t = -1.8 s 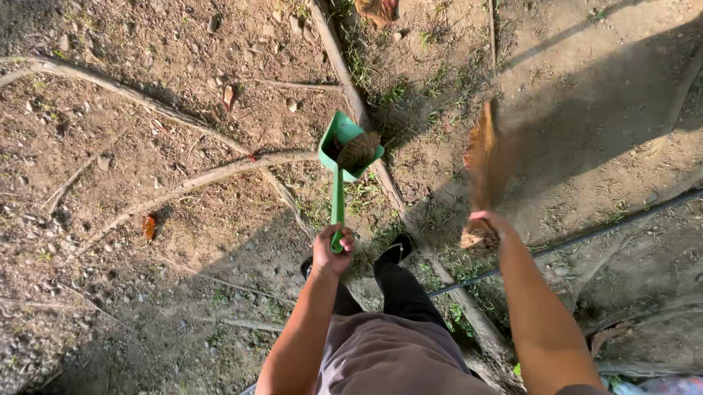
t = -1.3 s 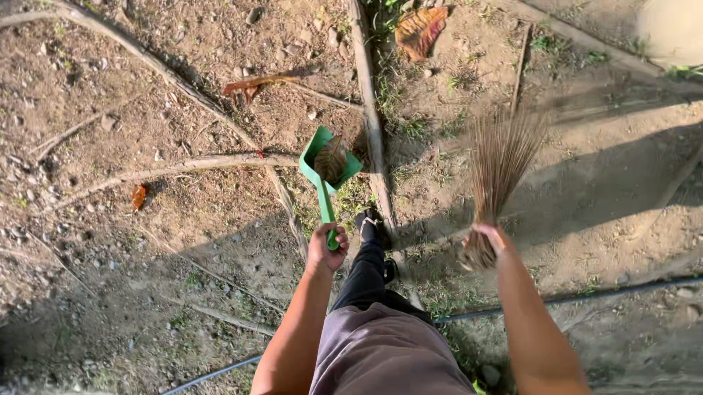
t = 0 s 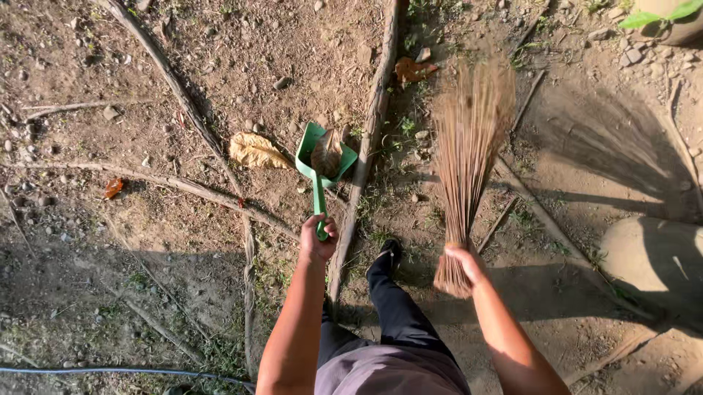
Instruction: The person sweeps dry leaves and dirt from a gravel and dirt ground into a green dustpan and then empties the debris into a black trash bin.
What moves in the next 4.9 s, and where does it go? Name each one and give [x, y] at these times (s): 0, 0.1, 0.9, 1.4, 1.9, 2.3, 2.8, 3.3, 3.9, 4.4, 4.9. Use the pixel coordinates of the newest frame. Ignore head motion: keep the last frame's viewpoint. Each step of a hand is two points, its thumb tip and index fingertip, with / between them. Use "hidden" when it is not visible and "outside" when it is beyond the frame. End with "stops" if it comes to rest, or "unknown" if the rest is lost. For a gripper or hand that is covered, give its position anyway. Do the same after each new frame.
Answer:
green long-handled dustpan: [322, 170] [323, 168] [322, 156] [325, 131] outside outside outside outside outside outside outside
brown stick broom: [467, 170] [458, 167] [430, 95] [449, 66] outside outside outside outside outside outside outside
left hand: [321, 216]/[324, 218] [324, 213]/[328, 215] [329, 199]/[330, 201] [329, 172]/[332, 174] [344, 20]/[343, 26] outside outside outside outside outside outside
right hand: [443, 248]/[441, 245] [434, 206]/[427, 212] [459, 176]/[453, 168] [475, 136]/[464, 141] [560, 74]/[575, 52] outside outside outside outside outside outside

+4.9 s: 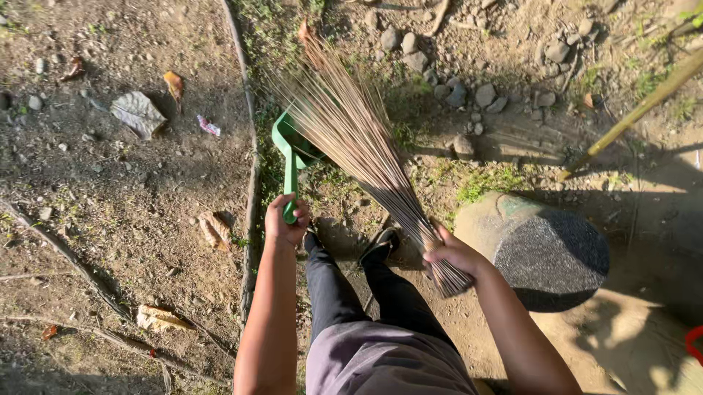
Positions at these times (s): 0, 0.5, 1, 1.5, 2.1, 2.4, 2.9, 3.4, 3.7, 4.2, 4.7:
green long-handled dustpan: [291, 148] [197, 122] [166, 117] [162, 111] [132, 16] outside outside outside outside outside outside
brown stick broom: [373, 170] [319, 131] [349, 51] [311, 51] outside outside outside outside outside outside outside
left hand: [291, 193]/[292, 196] [209, 192]/[213, 194] [170, 153]/[175, 157] [162, 149]/[167, 152] [142, 100]/[154, 105] [148, 1]/[159, 12] outside outside outside outside outside
right hand: [427, 252]/[439, 218] [353, 188]/[366, 174] [327, 121]/[352, 90] [306, 126]/[343, 112] [332, 30]/[360, 6] outside outside outside outside outside outside

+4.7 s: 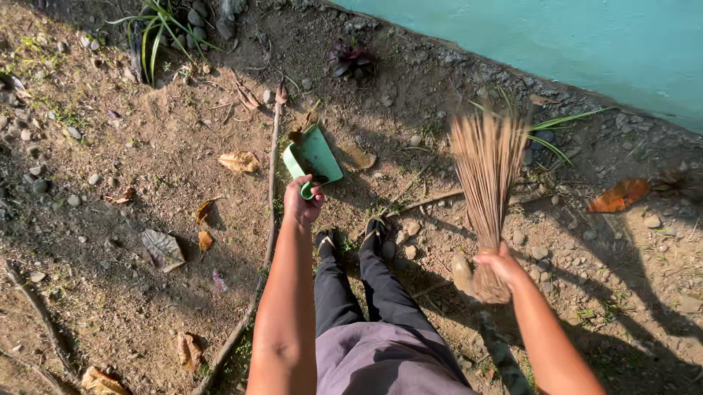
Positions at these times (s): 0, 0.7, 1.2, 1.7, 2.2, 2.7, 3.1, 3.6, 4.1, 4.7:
green long-handled dustpan: [310, 159] [318, 152] [326, 157] [353, 127] [402, 104] [420, 93] [411, 100] [352, 124] [289, 165] [281, 170]
brown stick broom: [488, 197] [459, 200] [600, 192] [498, 177] [503, 205] [499, 142] [510, 201] [493, 146] [439, 140] [420, 156]
left hand: [308, 174]/[309, 177] [317, 174]/[316, 177] [319, 176]/[320, 179] [363, 146]/[368, 147] [397, 131]/[395, 130] [425, 114]/[419, 116] [420, 122]/[416, 125] [316, 166]/[326, 164] [285, 176]/[290, 181] [297, 181]/[302, 184]
right hand: [473, 257]/[496, 239] [448, 251]/[455, 246] [558, 242]/[592, 230] [520, 283]/[544, 242] [532, 284]/[542, 263] [531, 225]/[531, 226] [481, 258]/[513, 240] [514, 238]/[533, 202] [488, 226]/[498, 182] [469, 240]/[475, 196]

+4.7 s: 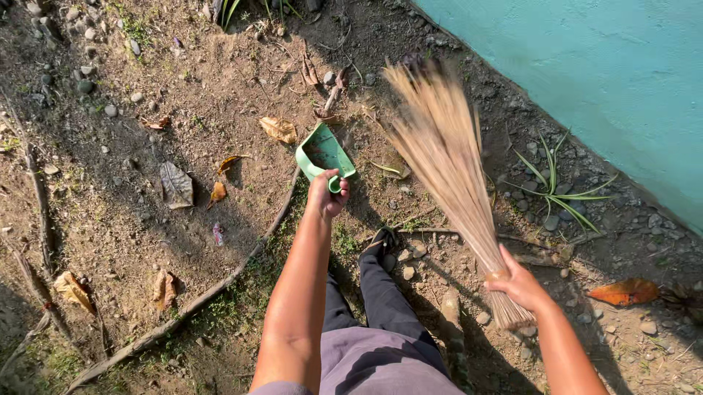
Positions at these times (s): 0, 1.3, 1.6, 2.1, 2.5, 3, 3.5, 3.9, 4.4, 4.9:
green long-handled dustpan: [323, 154] [168, 155] [167, 158] [167, 154] [153, 167] [204, 176] [206, 185] [153, 185] [86, 160] [80, 147]
brown stick broom: [458, 187] [259, 157] [303, 91] [272, 127] [226, 186] [318, 218] [319, 217] [232, 216] [220, 149] [222, 185]
left hand: [334, 170]/[337, 174] [170, 187]/[175, 190] [173, 186]/[177, 189] [163, 183]/[168, 186] [159, 183]/[165, 184] [193, 204]/[195, 209] [209, 209]/[210, 212] [137, 226]/[145, 227] [80, 187]/[85, 193] [84, 165]/[87, 170]
right hand: [479, 283]/[497, 243] [310, 226]/[326, 192] [290, 148]/[326, 133] [272, 216]/[303, 190] [275, 266]/[295, 232] [303, 276]/[330, 265] [303, 276]/[320, 269] [268, 309]/[292, 272] [203, 205]/[238, 191] [191, 253]/[230, 234]

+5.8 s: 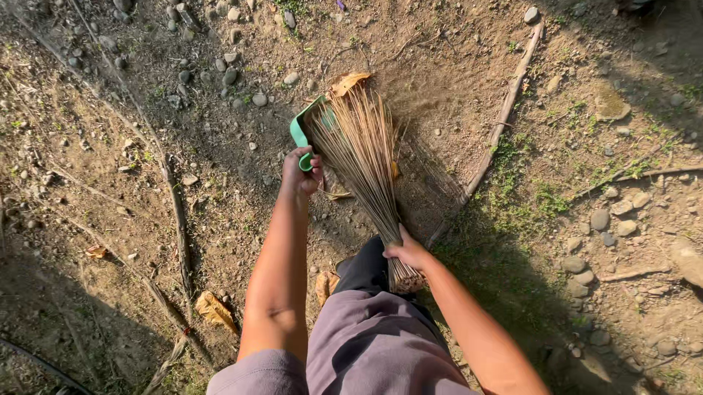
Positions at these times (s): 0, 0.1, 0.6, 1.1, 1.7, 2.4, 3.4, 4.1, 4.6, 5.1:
green long-handled dustpan: [304, 127] [302, 141] [248, 144] [225, 99] [240, 116] [225, 126] outside outside outside outside
brown stick broom: [371, 181] [370, 194] [463, 147] [307, 188] [275, 184] [260, 179] [81, 239] outside outside outside
left hand: [308, 150]/[310, 155] [295, 159]/[299, 162] [229, 169]/[235, 171] [229, 122]/[227, 127] [253, 151]/[255, 154] [232, 165]/[231, 169] [25, 288]/[37, 293] outside outside outside
right hand: [392, 255]/[407, 225] [405, 278]/[415, 243] [440, 215]/[466, 200] [318, 288]/[339, 257] [268, 256]/[260, 246] [240, 240]/[255, 230] [148, 321]/[166, 261] outside outside outside

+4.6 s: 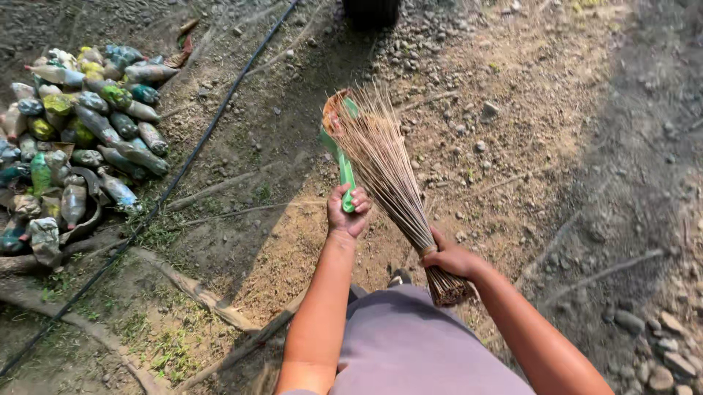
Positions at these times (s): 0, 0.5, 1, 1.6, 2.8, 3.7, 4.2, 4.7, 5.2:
green long-handled dustpan: [339, 148] outside outside outside [628, 156] outside outside outside outside
brown stick broom: [393, 192] [368, 32] outside outside [562, 204] outside outside outside outside
left hand: [345, 185]/[350, 187] [312, 40]/[318, 46] outside outside [504, 192]/[525, 179] outside outside outside outside
right hand: [421, 263]/[428, 225] [398, 104]/[405, 70] outside outside [479, 205]/[498, 209] outside outside outside outside

